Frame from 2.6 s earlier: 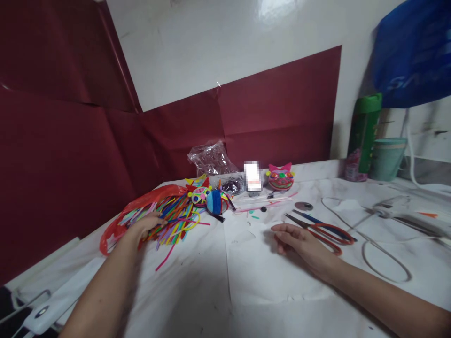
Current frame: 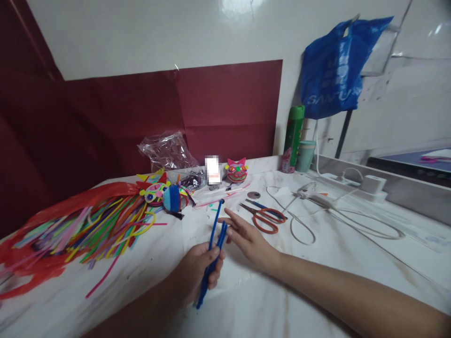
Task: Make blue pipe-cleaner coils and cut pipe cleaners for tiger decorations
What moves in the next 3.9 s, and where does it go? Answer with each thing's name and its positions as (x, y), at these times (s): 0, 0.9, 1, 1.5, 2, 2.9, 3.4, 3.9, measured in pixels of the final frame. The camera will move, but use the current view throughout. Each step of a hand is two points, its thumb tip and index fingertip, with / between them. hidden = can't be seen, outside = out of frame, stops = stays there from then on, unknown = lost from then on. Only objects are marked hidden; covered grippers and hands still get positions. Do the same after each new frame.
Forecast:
blue pipe cleaners: (212, 256) (218, 259) (218, 259) (217, 254) (218, 257) (226, 246) stops
pink tiger ornament with orange ears and blue back: (174, 198) (174, 198) (174, 198) (174, 198) (174, 198) (174, 198) (174, 199) (168, 206)
left hand: (222, 248)/(222, 257) (225, 253)/(231, 260) (227, 257)/(231, 259) (225, 255)/(227, 257) (224, 252)/(227, 260) (141, 215)/(137, 205) (183, 202)/(169, 189) (173, 208)/(161, 194)
right hand: (227, 231)/(218, 216) (229, 225)/(231, 233) (230, 224)/(234, 234) (228, 226)/(229, 232) (227, 227)/(228, 231) (230, 220)/(233, 228) stops

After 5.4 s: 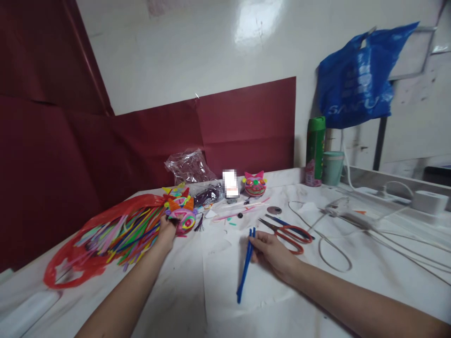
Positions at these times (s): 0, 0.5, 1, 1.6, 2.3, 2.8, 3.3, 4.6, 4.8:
blue pipe cleaners: (246, 265) (247, 264) (246, 263) (226, 228) (226, 235) (223, 239) (217, 264) (227, 226) (232, 229)
right hand: (247, 236)/(253, 247) (247, 236)/(253, 247) (247, 235)/(252, 245) (225, 223)/(230, 232) (230, 224)/(230, 234) (227, 230)/(226, 241) (230, 236)/(223, 226) (240, 214)/(244, 223) (243, 211)/(248, 220)

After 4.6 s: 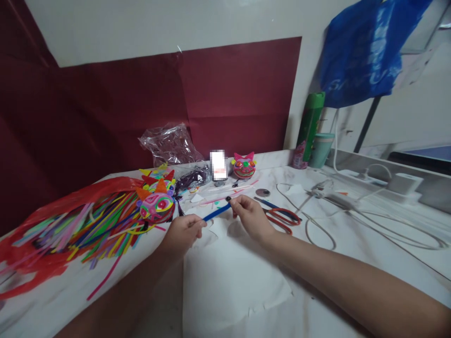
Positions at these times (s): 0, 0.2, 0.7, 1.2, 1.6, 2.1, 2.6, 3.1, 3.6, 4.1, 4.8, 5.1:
blue pipe cleaners: (214, 214) (220, 217) (215, 227) (216, 232) (209, 252) (223, 213) (220, 221) (217, 224) (215, 228) (213, 232) (205, 248) (195, 264)
single blue pipe cleaner: hidden hidden hidden hidden hidden hidden hidden (196, 215) (189, 222) stops
left hand: (206, 223)/(203, 234) (209, 229)/(206, 242) (216, 232)/(215, 243) (217, 235)/(215, 247) (219, 235)/(217, 245) (209, 225)/(206, 235) (209, 226)/(210, 228) (208, 225)/(208, 221) (216, 232)/(216, 239) (211, 235)/(210, 241) (217, 236)/(213, 242) (217, 233)/(213, 241)
right hand: (230, 200)/(234, 210) (233, 197)/(238, 206) (220, 215)/(223, 223) (221, 218)/(224, 224) (226, 213)/(228, 220) (241, 195)/(243, 200) (228, 208)/(232, 213) (222, 213)/(223, 217) (216, 224)/(218, 226) (220, 229)/(218, 233) (219, 231)/(220, 236) (221, 233)/(219, 239)

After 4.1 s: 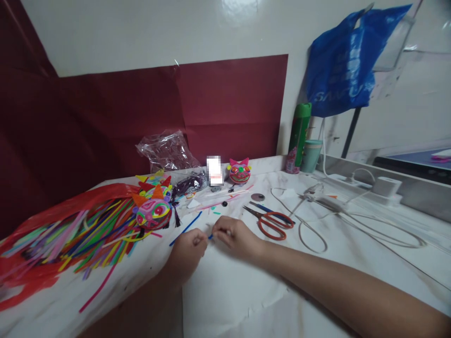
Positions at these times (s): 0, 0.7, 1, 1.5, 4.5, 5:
blue pipe cleaners: (209, 238) (201, 254) (192, 270) (194, 269) hidden hidden
mint green tumbler: (311, 158) (311, 158) (311, 158) (311, 158) (311, 159) (305, 171)
mint green tumbler lid: (314, 142) (314, 142) (314, 142) (314, 142) (316, 144) (307, 151)
right hand: (216, 234)/(215, 239) (215, 236)/(216, 241) (217, 238)/(216, 244) (214, 237)/(213, 240) (306, 152)/(314, 150) unknown

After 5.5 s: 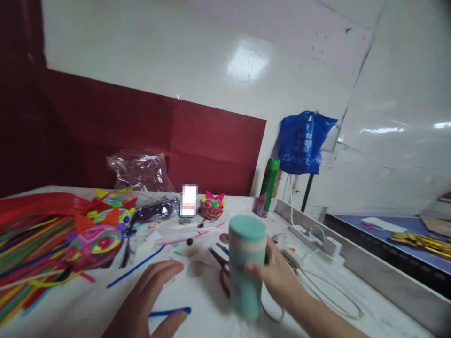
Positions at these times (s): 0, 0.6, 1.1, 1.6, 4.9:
mint green tumbler: (247, 272) outside outside outside hidden
mint green tumbler lid: (247, 228) outside outside outside hidden

